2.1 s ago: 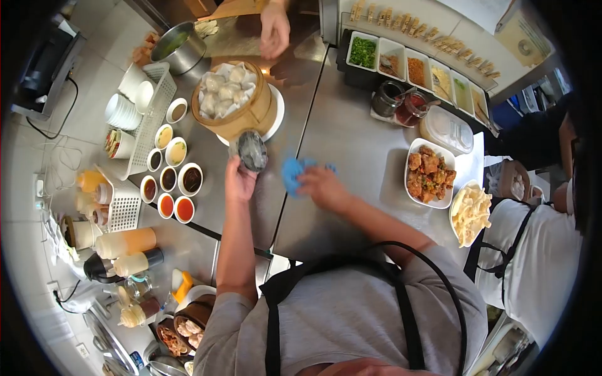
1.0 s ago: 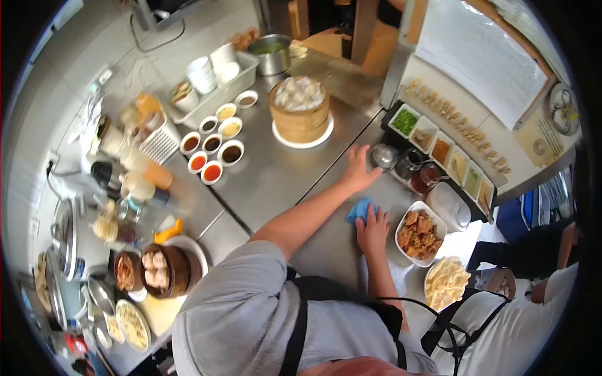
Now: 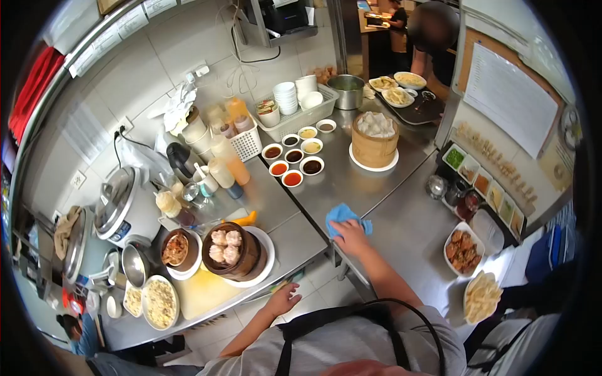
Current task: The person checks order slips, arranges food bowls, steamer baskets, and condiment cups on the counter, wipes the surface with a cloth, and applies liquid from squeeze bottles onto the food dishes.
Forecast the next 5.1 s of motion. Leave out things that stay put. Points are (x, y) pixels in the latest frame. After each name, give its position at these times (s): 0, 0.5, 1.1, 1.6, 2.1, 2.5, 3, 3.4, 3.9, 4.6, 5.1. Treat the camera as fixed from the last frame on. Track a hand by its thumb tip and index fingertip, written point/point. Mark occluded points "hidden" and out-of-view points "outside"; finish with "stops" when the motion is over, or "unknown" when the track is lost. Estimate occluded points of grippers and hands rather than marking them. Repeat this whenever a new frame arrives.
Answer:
blue cleaning cloth: (345, 220) (412, 292) (420, 255) (422, 250) (421, 248) (423, 240) stops
long white order slip: hidden hidden outside outside (328, 62) (352, 163) (341, 190) (342, 190) (325, 128) outside outside
left hand: (300, 297)/(297, 286) (245, 281)/(251, 267) (251, 40)/(246, 37) outside (320, 67)/(316, 65) (346, 169)/(344, 165) (338, 197)/(336, 186) (338, 198)/(336, 187) (314, 124)/(322, 116) outside outside
right hand: (338, 237)/(334, 225) (398, 304)/(401, 295) (412, 263)/(412, 254) (412, 257)/(413, 250) (414, 249)/(424, 236) (365, 170)/(372, 159) (349, 190)/(344, 184) (351, 189)/(348, 188) (376, 184)/(377, 179) stops

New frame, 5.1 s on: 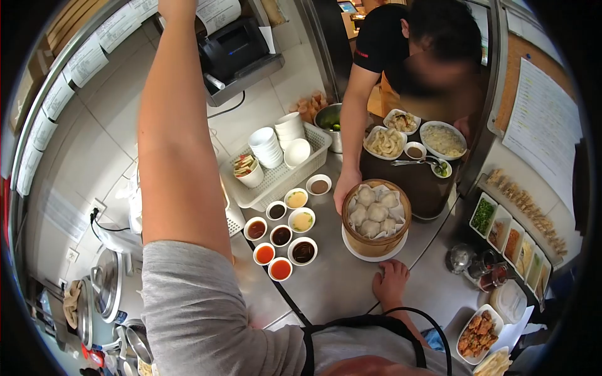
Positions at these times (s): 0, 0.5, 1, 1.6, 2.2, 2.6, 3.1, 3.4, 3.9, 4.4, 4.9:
slim squeeze bottle of dark sauce: (202, 272) (202, 272) (202, 272) (202, 272) (202, 271) (173, 307) (164, 307) (181, 284) (189, 273) stops
wide squeeze bottle with wrapped top and green band: (161, 296) (161, 296) (161, 296) (161, 296) (161, 296) (161, 296) (161, 296) (161, 296) (158, 291) (149, 319) (170, 316)
left hand: outside (185, 3)/outside (199, 168)/(133, 173) (169, 361)/(175, 362) (183, 358)/(180, 354) (182, 359)/(177, 356) (183, 358)/(177, 356) (174, 361)/(173, 360) (156, 295)/(142, 288) (137, 330)/(133, 325) (180, 357)/(181, 357)
right hand: (382, 275)/(384, 267) (381, 276)/(383, 268) (379, 273)/(381, 265) (367, 269)/(368, 260) (194, 284)/(202, 260) (175, 312)/(161, 306) (163, 317)/(154, 316) (177, 297)/(171, 276) (181, 310)/(184, 293) (157, 328)/(136, 314) (161, 319)/(155, 320)

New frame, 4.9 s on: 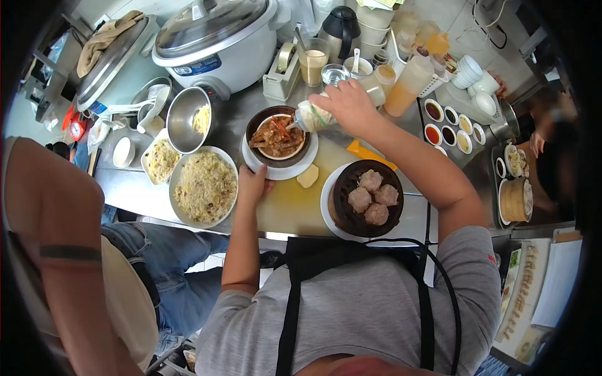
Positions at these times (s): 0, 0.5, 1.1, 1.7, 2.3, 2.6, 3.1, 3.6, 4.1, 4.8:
blue cleaning cloth: hidden hidden hidden (475, 316) (461, 308) (482, 278) (480, 258) (470, 262) (481, 256) (476, 268)
steamer basket of braised meat on a white plate: (279, 139) (281, 139) (281, 139) (385, 150) (453, 234) (444, 232) (452, 223) (453, 227) (458, 231) (466, 236)
wide squeeze bottle with wrapped top and green band: (329, 109) (323, 85) (301, 71) (301, 75) stops
left hand: (264, 165)/(256, 165) (262, 167)/(252, 154) (256, 169)/(244, 149) (364, 185)/(358, 148) (441, 244)/(446, 225) (432, 237)/(436, 220) (441, 233)/(440, 219) (441, 226)/(440, 228) (452, 222)/(447, 222) (457, 231)/(451, 232)
right hand: (334, 106)/(320, 100) (327, 108)/(333, 76) (295, 91)/(312, 66) (457, 129)/(437, 121) (439, 306)/(454, 299) (472, 274)/(480, 268) (474, 249)/(478, 242) (458, 263)/(465, 255) (477, 247)/(480, 239) (476, 259)/(482, 252)

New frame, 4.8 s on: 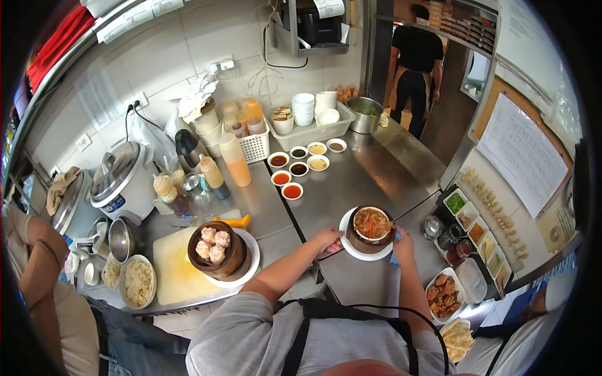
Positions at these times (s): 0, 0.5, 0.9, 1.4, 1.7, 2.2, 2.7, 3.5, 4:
blue cleaning cloth: (396, 246) (400, 254) (401, 252) (392, 260) (385, 275) (386, 274) (380, 273) (387, 280) (387, 280)
right hand: (396, 239)/(398, 229) (399, 251)/(407, 242) (395, 258)/(397, 247) (389, 265)/(386, 257) (381, 283)/(378, 275) (381, 282)/(380, 274) (379, 284)/(379, 274) (470, 168)/(471, 167) (409, 220)/(408, 220)

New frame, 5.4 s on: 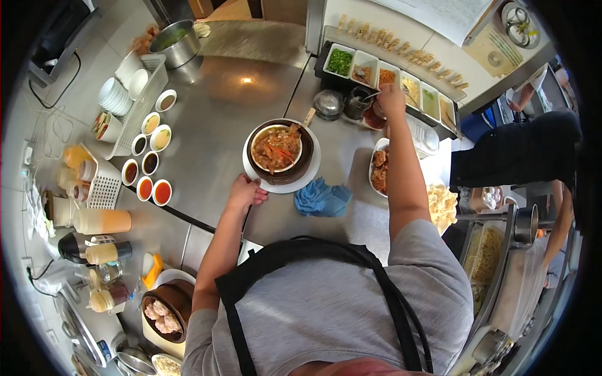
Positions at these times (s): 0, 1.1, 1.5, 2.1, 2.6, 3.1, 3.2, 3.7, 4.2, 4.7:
steamer basket of braised meat on a white plate: (279, 152) (287, 149) (287, 151) (286, 150) (287, 149) (287, 149) (287, 149) (287, 150) (265, 136) (234, 90)
metal condiment spoon: (371, 97) (352, 96) (297, 132) (373, 97) hidden hidden hidden hidden hidden hidden
small garnish spoon: hidden hidden hidden hidden (409, 95) (414, 116) (396, 114) (298, 135) (400, 111) hidden
left hand: (260, 180)/(258, 179) (263, 174)/(262, 175) (263, 174)/(262, 176) (263, 173)/(263, 175) (263, 173)/(262, 174) (262, 174)/(262, 175) (262, 174)/(262, 175) (264, 175)/(264, 172) (242, 161)/(241, 154) (221, 115)/(224, 113)
right hand: (385, 87)/(381, 88) (382, 93)/(377, 94) (326, 120)/(321, 123) (386, 89)/(389, 89) (403, 111)/(408, 115) (426, 121)/(426, 130) (414, 118)/(414, 128) (320, 133)/(332, 136) (415, 115)/(419, 124) (389, 97)/(396, 102)

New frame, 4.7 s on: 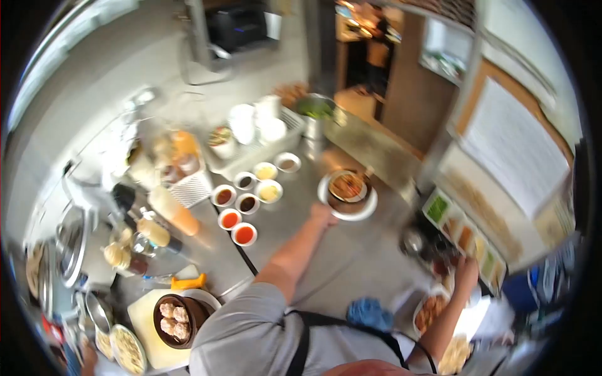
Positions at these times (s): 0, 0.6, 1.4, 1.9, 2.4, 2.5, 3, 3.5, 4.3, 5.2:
short white order slip: hidden hidden (303, 205) (311, 237) (268, 148) (195, 53) (74, 34) hidden hidden hidden
steamer basket of braised meat on a white plate: (348, 192) (347, 171) stops
dark steamer basket with four pink dumplings: (177, 321) (177, 321) (177, 321) (177, 321) (177, 321) (177, 321) (177, 321) (177, 321) (165, 290) (296, 259)
left hand: (328, 206)/(331, 206) (201, 45)/(201, 44) (296, 216)/(294, 216) (302, 248)/(297, 247) (245, 147)/(241, 148) (166, 61)/(163, 63) (107, 9)/(107, 14) (102, 233)/(99, 222) (130, 292)/(134, 279) (162, 226)/(144, 225)
right hand: (461, 256)/(464, 260) (352, 280)/(355, 279) (344, 248)/(345, 237) (317, 257)/(312, 252) (348, 252)/(348, 246) (348, 254)/(347, 246) (347, 256)/(347, 248) (260, 269)/(257, 251) (176, 287)/(178, 263) (320, 257)/(327, 243)

